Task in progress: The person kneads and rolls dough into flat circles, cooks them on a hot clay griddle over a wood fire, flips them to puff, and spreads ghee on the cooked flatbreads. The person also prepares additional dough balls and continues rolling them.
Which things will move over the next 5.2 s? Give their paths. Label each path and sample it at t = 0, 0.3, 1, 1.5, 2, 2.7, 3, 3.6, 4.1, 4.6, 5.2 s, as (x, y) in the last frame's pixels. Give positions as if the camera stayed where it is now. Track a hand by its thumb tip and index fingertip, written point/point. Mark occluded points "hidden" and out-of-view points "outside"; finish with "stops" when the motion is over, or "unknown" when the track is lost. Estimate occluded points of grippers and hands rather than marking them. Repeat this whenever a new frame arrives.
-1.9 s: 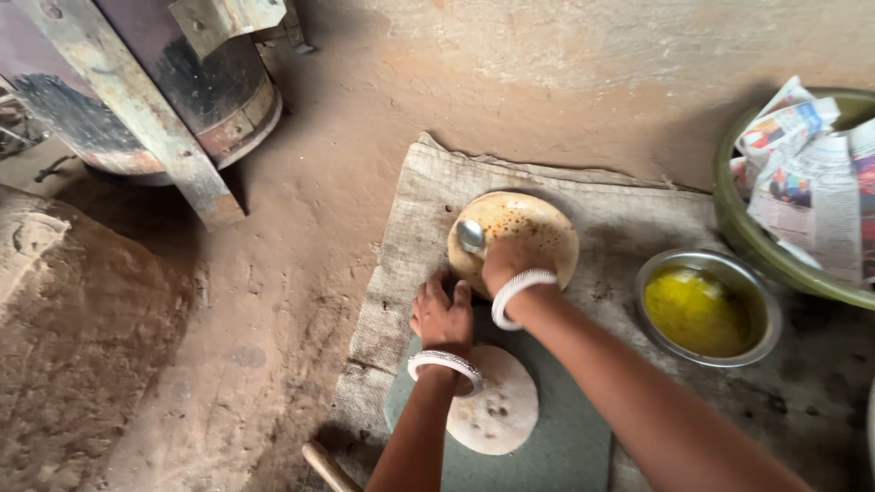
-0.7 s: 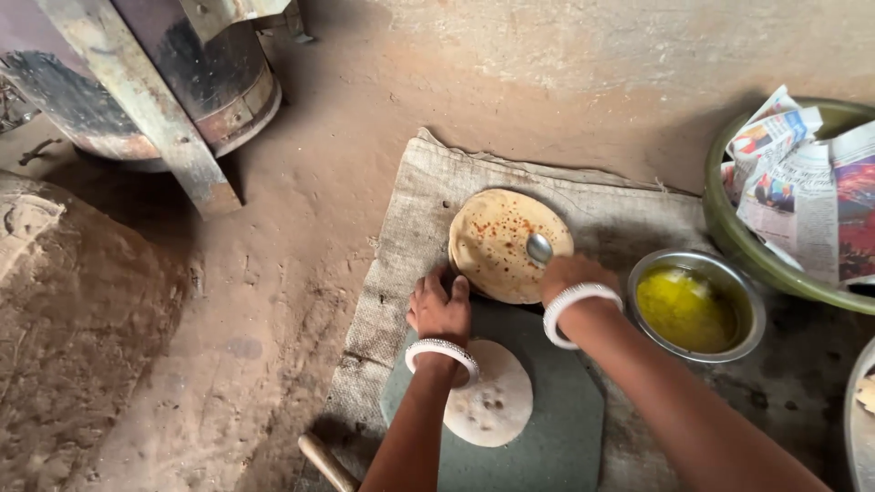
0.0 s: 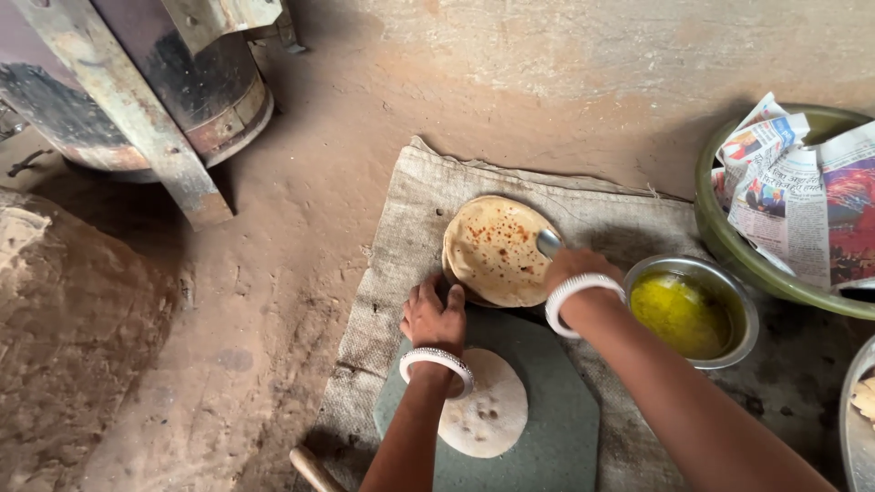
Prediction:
metal spoon: (554, 250) (494, 209) (521, 262) (503, 263) (518, 253) (479, 252) (540, 275) (544, 270) (543, 281) (529, 275) (507, 261)
left hand: (459, 288)/(440, 275) (458, 289)/(439, 274) (464, 290)/(438, 267) (466, 291)/(442, 266) (453, 273)/(443, 263) (454, 272)/(446, 262) (452, 274)/(448, 270) (462, 281)/(460, 274) (463, 275)/(464, 284) (458, 277)/(464, 284) (453, 239)/(456, 250)
right hand: (563, 263)/(567, 273) (509, 228)/(512, 234) (541, 249)/(543, 256) (525, 249)/(526, 250) (537, 260)/(548, 256) (502, 258)/(510, 258) (546, 249)/(562, 251) (547, 260)/(563, 254) (564, 272)/(558, 277) (536, 273)/(529, 277) (524, 259)/(515, 249)

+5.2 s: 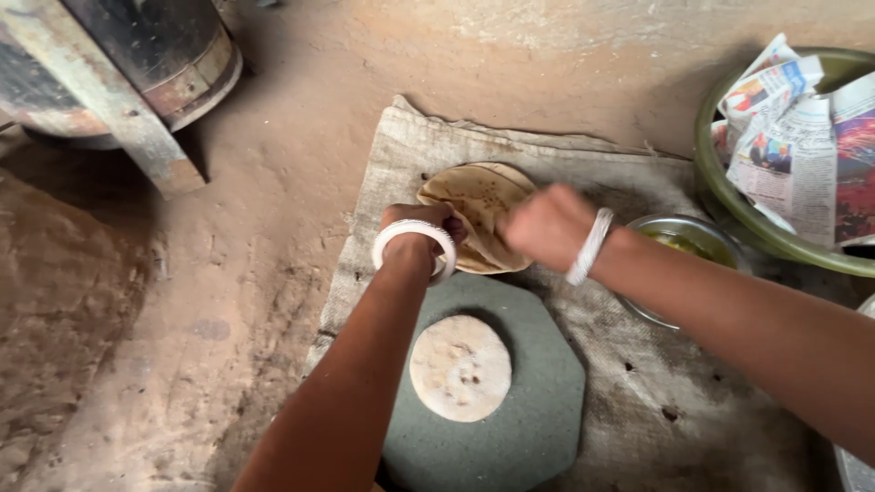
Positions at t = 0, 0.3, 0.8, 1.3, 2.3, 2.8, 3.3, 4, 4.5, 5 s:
metal spoon: (503, 225) (519, 207) (521, 222) (574, 199) (572, 230) (580, 234) (716, 292) (738, 312) (756, 328) (756, 328)
cooked flatbread with brown spots: (481, 219) (485, 216) (487, 217) (487, 212) (491, 216) (500, 210) (500, 229) stops
left hand: (447, 203)/(450, 215) (451, 194)/(454, 205) (442, 232)/(442, 236) (428, 222)/(430, 228) (436, 232)/(418, 232) (466, 221)/(452, 200) (640, 258)/(635, 230) (623, 278)/(602, 240) (554, 269)/(515, 194) (217, 319)/(177, 220)
right hand: (521, 223)/(512, 213) (542, 190)/(539, 201) (554, 220)/(535, 214) (595, 192)/(604, 208) (586, 221)/(591, 240) (616, 234)/(611, 234) (738, 292)/(750, 295) (682, 259)/(702, 256) (551, 265)/(542, 213) (277, 311)/(232, 224)

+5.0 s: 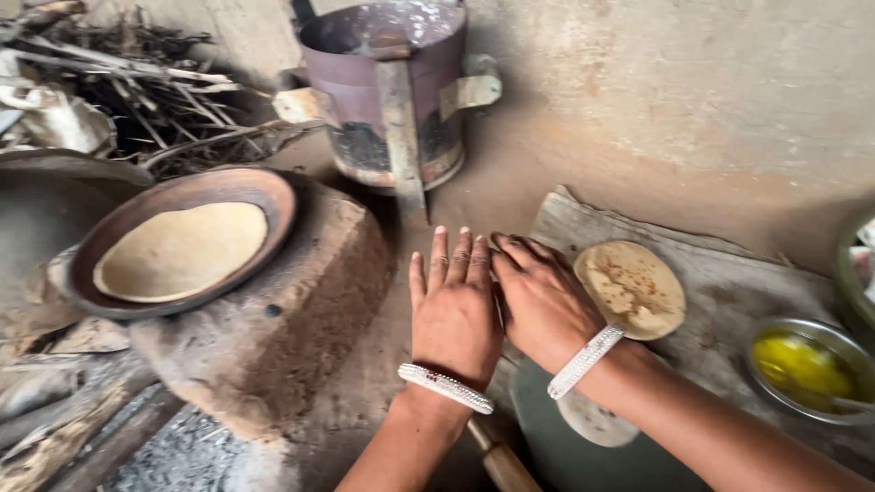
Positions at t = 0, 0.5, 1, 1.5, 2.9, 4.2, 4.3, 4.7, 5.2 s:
pale half-cooked flatbread: (182, 251) (182, 251) (182, 251) (224, 240) (228, 230) (228, 232) (234, 225) (226, 232) (226, 232)
left hand: (484, 289)/(475, 235) (330, 227)/(312, 180) (261, 235)/(237, 200) (263, 231)/(232, 207) (212, 237)/(211, 201) (165, 208)/(151, 186) (183, 209)/(161, 187) (222, 188)/(210, 182) (351, 214)/(345, 197)
right hand: (508, 294)/(494, 243) (370, 224)/(342, 186) (308, 229)/(290, 203) (279, 194)/(290, 184) (285, 252)/(257, 252) (243, 238)/(238, 236) (252, 231)/(238, 227) (261, 225)/(254, 210) (393, 260)/(373, 242)

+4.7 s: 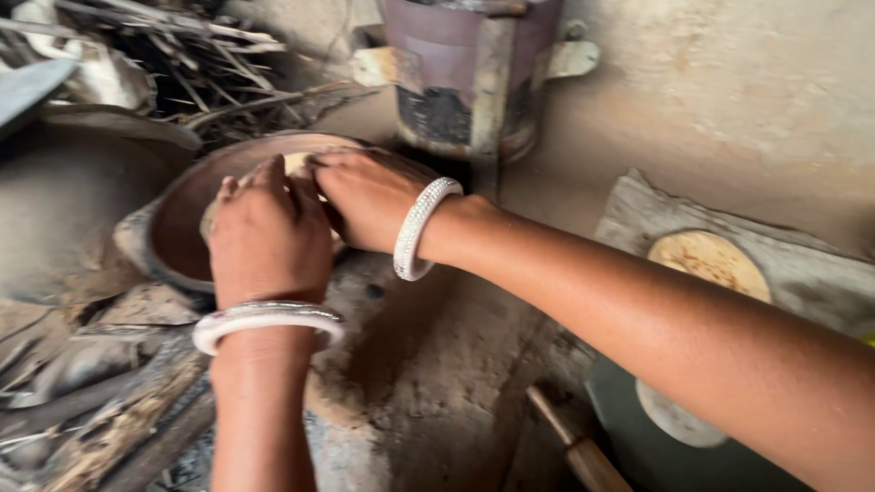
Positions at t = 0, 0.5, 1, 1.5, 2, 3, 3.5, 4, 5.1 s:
wooden rolling pin: (597, 471) (597, 471) (597, 471) outside (616, 468) (696, 382) (706, 396) (705, 432) (707, 450)
raw dough disc: (686, 407) (686, 407) (686, 407) (686, 407) (686, 407) (686, 407) (686, 407) (686, 407) (700, 420)
left hand: (297, 167)/(277, 160) (457, 201)/(441, 182) (631, 373)/(629, 333) (560, 491)/(573, 457) (562, 470)/(573, 432) (613, 318)/(607, 286) (615, 321)/(589, 296) (632, 374)/(598, 331) (648, 414)/(588, 426)
right hand: (325, 210)/(318, 194) (475, 254)/(453, 233) (648, 405)/(628, 359) (649, 477)/(634, 449) outside/(620, 454) (747, 330)/(742, 354) (751, 342)/(753, 352) (747, 396)/(755, 411) (778, 451)/(787, 480)

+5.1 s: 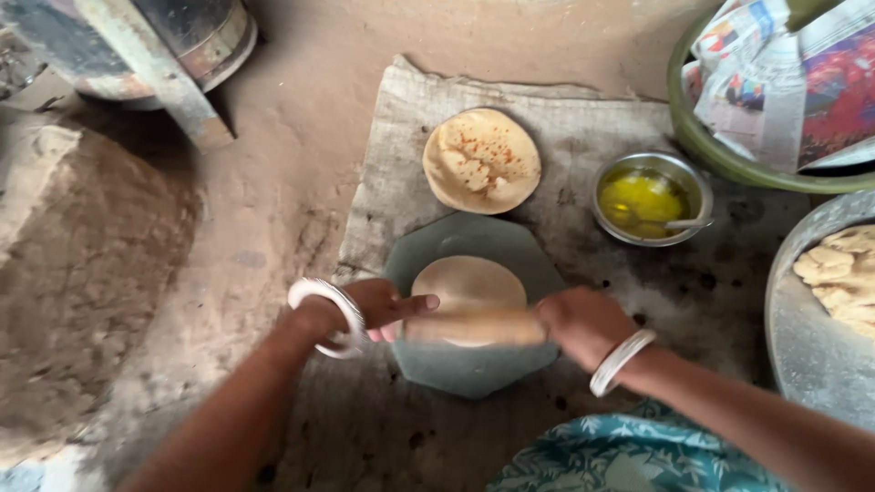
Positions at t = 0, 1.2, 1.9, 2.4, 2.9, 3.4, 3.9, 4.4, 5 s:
wooden rolling pin: (474, 327) (483, 323) (476, 334) (477, 283) (472, 269) (475, 258) (477, 273) (467, 267) (464, 253)
left hand: (432, 307)/(392, 334) (395, 337)/(392, 295) (381, 365)/(382, 323) (386, 302)/(391, 270) (391, 286)/(395, 255) (401, 266)/(394, 244) (392, 286)/(391, 250) (378, 290)/(391, 253) (385, 285)/(387, 250)
right hand: (542, 307)/(557, 330) (581, 342)/(573, 320) (577, 362)/(568, 330) (580, 312)/(568, 283) (566, 305)/(555, 277) (568, 281)/(559, 253) (565, 294)/(559, 275) (552, 286)/(547, 268) (553, 266)/(550, 255)

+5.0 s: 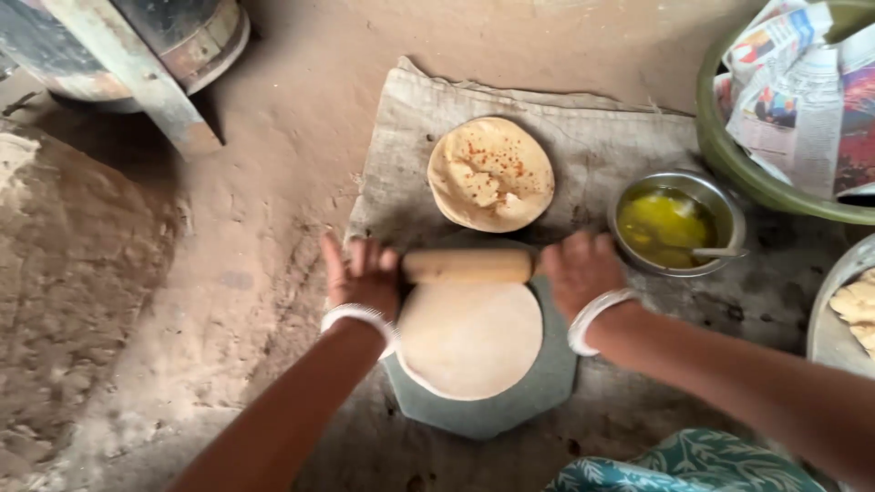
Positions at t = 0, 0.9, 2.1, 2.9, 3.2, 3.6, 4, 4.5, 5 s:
wooden rolling pin: (468, 265) (475, 392) (464, 394) (478, 313) (456, 333) (456, 310) (461, 400) (483, 297) (482, 382)
left hand: (381, 298)/(383, 261) (379, 378)/(380, 348) (367, 409)/(367, 369) (378, 330)/(384, 295) (330, 379)/(342, 334) (357, 348)/(361, 304) (331, 430)/(336, 391) (378, 325)/(402, 280) (451, 257)/(450, 239)
right hand: (562, 281)/(559, 269) (583, 400)/(573, 376) (578, 387)/(573, 366) (568, 325)/(561, 298) (550, 342)/(540, 320) (541, 307)/(537, 291) (564, 393)/(556, 374) (579, 313)/(573, 290) (582, 381)/(577, 376)

